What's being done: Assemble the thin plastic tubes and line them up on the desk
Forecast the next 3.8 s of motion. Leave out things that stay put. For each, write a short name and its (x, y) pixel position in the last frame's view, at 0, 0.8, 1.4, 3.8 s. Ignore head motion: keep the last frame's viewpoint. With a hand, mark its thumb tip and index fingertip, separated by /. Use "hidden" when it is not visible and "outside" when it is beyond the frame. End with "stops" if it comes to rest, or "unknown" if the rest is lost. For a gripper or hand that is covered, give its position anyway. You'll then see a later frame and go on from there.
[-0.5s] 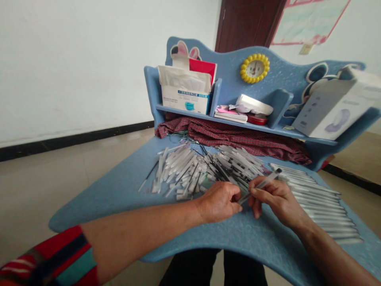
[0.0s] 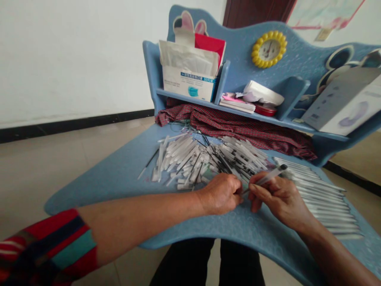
translucent plastic pen tube with black end: (264, 180) (264, 173) (262, 169) hidden
left hand: (241, 200)/(239, 201) (242, 197)/(240, 196) (247, 190)/(238, 190) (216, 164)/(213, 167)
right hand: (250, 186)/(249, 191) (256, 177)/(257, 187) (258, 178)/(250, 175) (296, 218)/(295, 223)

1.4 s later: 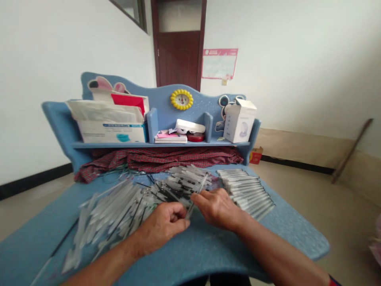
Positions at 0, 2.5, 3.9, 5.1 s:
translucent plastic pen tube with black end: (196, 196) hidden (273, 221) (273, 221)
left hand: (190, 222)/(184, 228) (161, 208)/(160, 213) (174, 199)/(173, 205) (187, 207)/(190, 209)
right hand: (202, 204)/(196, 204) (234, 226)/(237, 230) (182, 195)/(182, 191) (197, 175)/(197, 177)

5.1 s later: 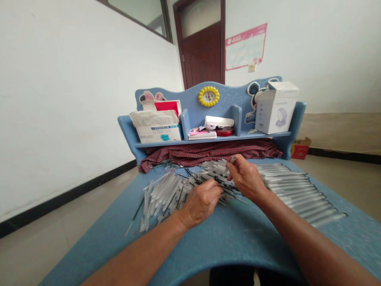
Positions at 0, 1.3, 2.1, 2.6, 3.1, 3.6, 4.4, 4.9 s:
translucent plastic pen tube: hidden hidden hidden (222, 175) (229, 171) (225, 173) (219, 189) (215, 195)
left hand: (221, 194)/(224, 196) (205, 175)/(205, 176) (196, 198)/(198, 202) (200, 196)/(202, 199) (210, 194)/(210, 194) (214, 195)/(214, 194) (217, 214)/(221, 210) (199, 203)/(203, 203)
right hand: (229, 165)/(228, 166) (214, 184)/(214, 184) (220, 177)/(221, 177) (220, 177)/(222, 180) (231, 158)/(232, 165) (228, 160)/(230, 166) (215, 185)/(218, 189) (213, 190)/(216, 195)

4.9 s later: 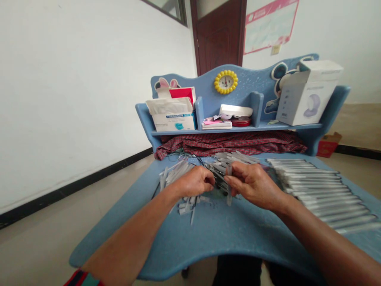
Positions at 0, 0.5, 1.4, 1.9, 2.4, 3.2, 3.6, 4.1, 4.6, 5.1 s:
left hand: (211, 190)/(215, 191) (222, 198)/(229, 199) (219, 166)/(218, 162) (220, 165)/(221, 163) (219, 166)/(224, 165) (217, 161)/(218, 153) (217, 166)/(217, 163) (218, 167)/(223, 165) (220, 168)/(227, 167) (223, 166)/(228, 167)

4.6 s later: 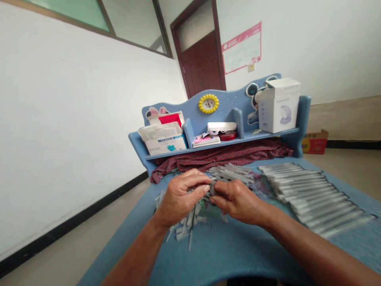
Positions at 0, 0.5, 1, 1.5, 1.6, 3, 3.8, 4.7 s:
left hand: (208, 187)/(215, 186) (211, 185)/(216, 186) (213, 186)/(212, 180) (211, 185)/(216, 186) (211, 186)/(217, 185) (213, 186)/(214, 179) (216, 187)/(214, 177) (216, 183)/(212, 182)

